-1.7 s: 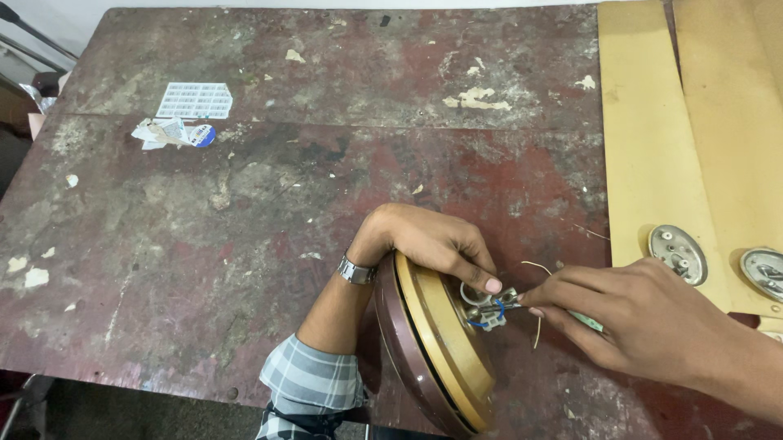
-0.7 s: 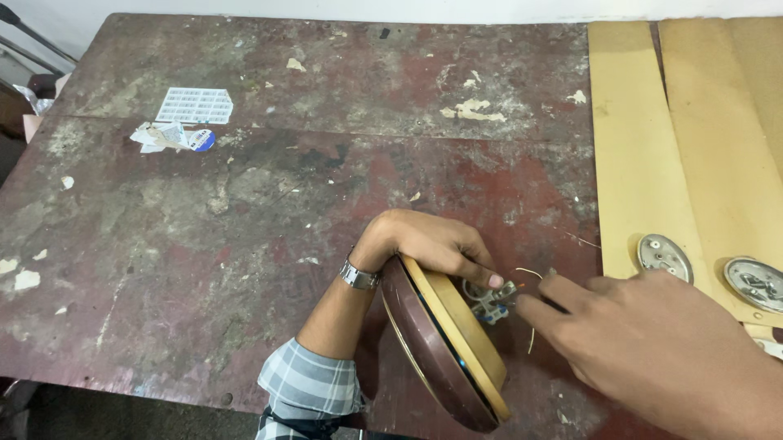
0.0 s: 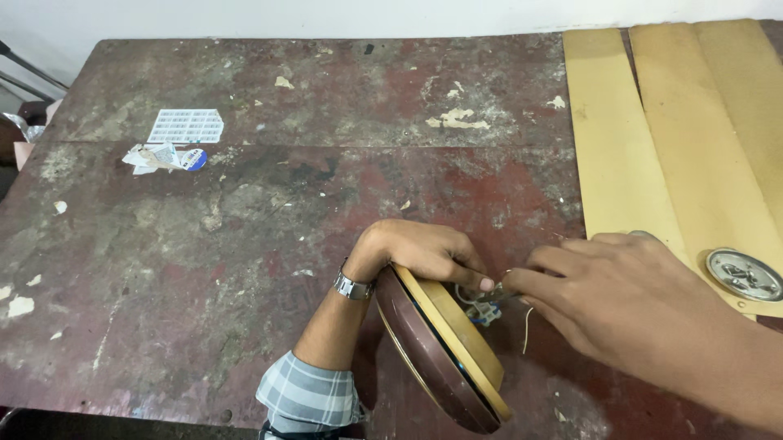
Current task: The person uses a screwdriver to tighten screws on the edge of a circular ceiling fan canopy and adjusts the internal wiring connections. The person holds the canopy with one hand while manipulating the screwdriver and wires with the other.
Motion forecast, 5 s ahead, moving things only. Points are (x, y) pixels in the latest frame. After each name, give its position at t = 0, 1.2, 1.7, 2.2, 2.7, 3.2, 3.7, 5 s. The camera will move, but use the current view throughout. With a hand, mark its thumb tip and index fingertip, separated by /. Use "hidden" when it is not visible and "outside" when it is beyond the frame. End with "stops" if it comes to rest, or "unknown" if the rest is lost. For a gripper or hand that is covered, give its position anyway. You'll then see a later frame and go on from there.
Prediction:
dark green-handled screwdriver: hidden (528, 297) (528, 299) (528, 299) (533, 301) (549, 291) (543, 283) (529, 299)
right hand: (544, 311)/(514, 281) (508, 305)/(500, 290) (507, 309)/(500, 294) (511, 308)/(502, 294) (516, 314)/(503, 293) (524, 319)/(508, 302) (530, 317)/(508, 297) (521, 319)/(506, 298)

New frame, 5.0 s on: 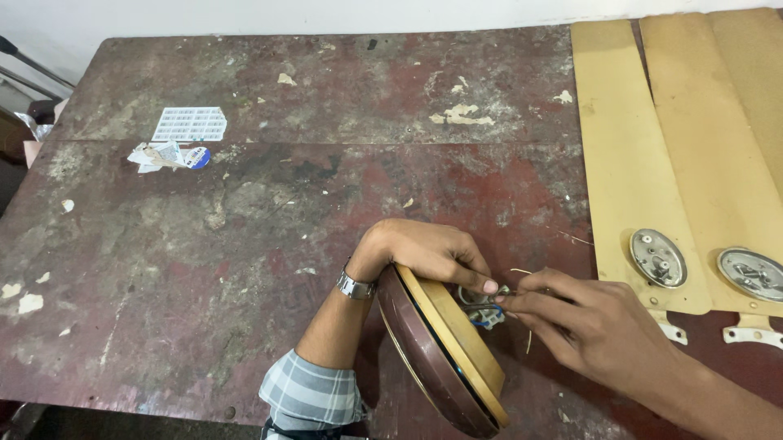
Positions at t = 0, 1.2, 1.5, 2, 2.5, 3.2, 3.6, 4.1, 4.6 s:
dark green-handled screwdriver: (536, 304) (541, 287) (553, 292) (528, 308) (527, 314) (533, 314) (533, 311) (539, 327) (545, 329)
left hand: (495, 293)/(477, 302) (492, 296)/(479, 301) (493, 298)/(481, 306) (495, 295)/(482, 304) (495, 295)/(471, 306) (495, 296)/(482, 304) (497, 299)/(476, 308) (498, 306)/(473, 315) (498, 309)/(480, 316)
right hand: (528, 325)/(512, 303) (531, 318)/(505, 299) (548, 325)/(516, 302) (539, 328)/(514, 297) (518, 331)/(514, 310) (517, 325)/(504, 308) (520, 318)/(506, 303) (544, 340)/(530, 323) (539, 341)/(529, 318)

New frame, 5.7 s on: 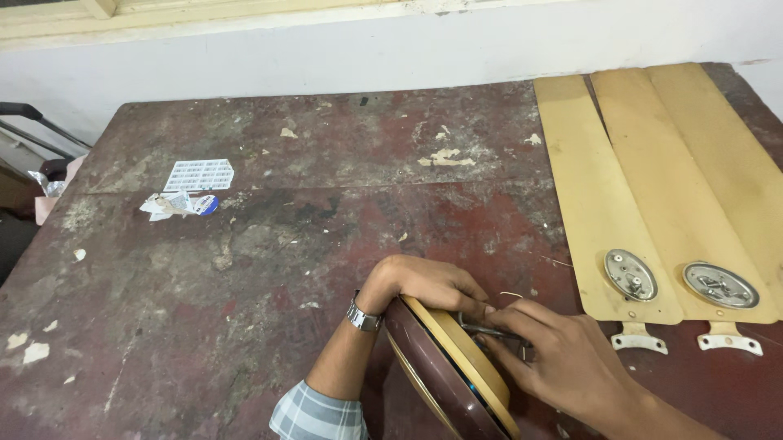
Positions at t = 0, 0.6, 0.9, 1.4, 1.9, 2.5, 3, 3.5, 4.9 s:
dark green-handled screwdriver: (505, 335) (517, 338) (535, 352) (535, 363) (527, 359) (524, 358) (524, 353) (521, 350) (538, 342)
right hand: (486, 347)/(487, 314) (493, 339)/(496, 319) (500, 333)/(509, 323) (506, 335)/(516, 330) (498, 341)/(507, 330) (497, 338)/(513, 324) (498, 335)/(518, 324) (500, 332)/(522, 319) (505, 340)/(510, 316)

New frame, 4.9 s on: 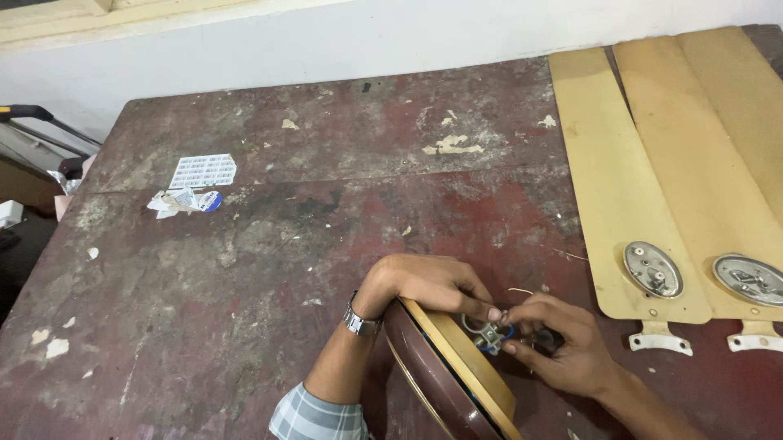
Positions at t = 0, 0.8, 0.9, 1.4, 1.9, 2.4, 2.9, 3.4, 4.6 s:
maroon and gold ceiling fan motor housing: (450, 370) (455, 373) (454, 375) (445, 383) (444, 382) (448, 377) (433, 335) hidden (453, 371)
dark green-handled screwdriver: (546, 340) (553, 332) (565, 317) (547, 290) (528, 297) (545, 274) stops
left hand: (497, 318)/(487, 323) (499, 317)/(478, 321) (500, 318)/(477, 325) (491, 321)/(485, 326) (496, 329)/(472, 338) (497, 326)/(472, 333) (495, 312)/(476, 323) unknown
right hand: (506, 344)/(511, 318) (520, 334)/(522, 305) (536, 315)/(532, 293) (527, 291)/(528, 274) (515, 303)/(512, 289) (519, 282)/(518, 252) (511, 8)/outside outside (534, 350)/(510, 314)

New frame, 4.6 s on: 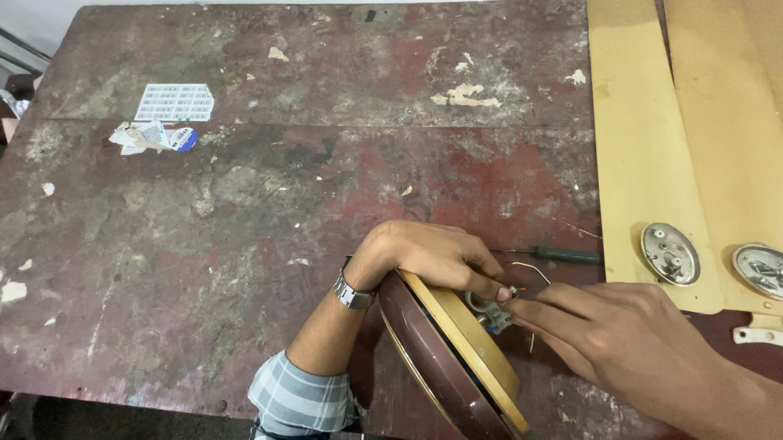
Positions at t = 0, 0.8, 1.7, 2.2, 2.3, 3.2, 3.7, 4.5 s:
clear plastic tube: hidden (614, 238) (545, 61) (546, 55) (546, 54) (547, 40) stops
left hand: (504, 296)/(492, 300) (502, 298)/(502, 297) (507, 302)/(483, 307) (494, 280)/(479, 290) (493, 279)/(478, 289) (503, 300)/(505, 299) (514, 304)/(485, 310) (514, 308)/(495, 313)
right hand: (539, 343)/(517, 303) (559, 325)/(514, 303) (542, 70)/(524, 57) outside outside (525, 337)/(514, 309) (550, 357)/(517, 326) (542, 364)/(515, 332)

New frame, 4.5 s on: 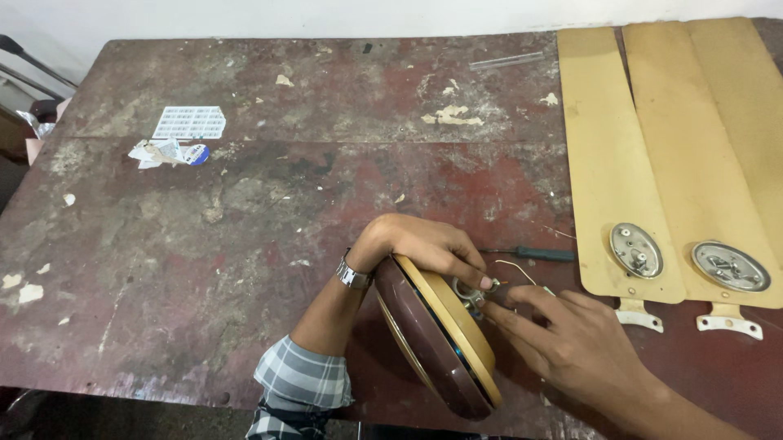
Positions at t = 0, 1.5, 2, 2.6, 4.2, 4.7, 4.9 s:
maroon and gold ceiling fan motor housing: (437, 337) (444, 345) (416, 305) (406, 292) (384, 250) (388, 315) (389, 330)
clear plastic tube: (507, 61) (507, 61) (489, 55) (493, 60) outside hidden hidden
left hand: (488, 289)/(474, 298) (493, 298)/(475, 304) (481, 293)/(462, 304) (474, 286)/(464, 300) (453, 250)/(450, 260) (433, 283)/(418, 294) (435, 298)/(419, 307)
right hand: (516, 340)/(490, 309) (522, 203)/(515, 187) (494, 68)/(499, 35) (505, 74)/(507, 54) outside unknown

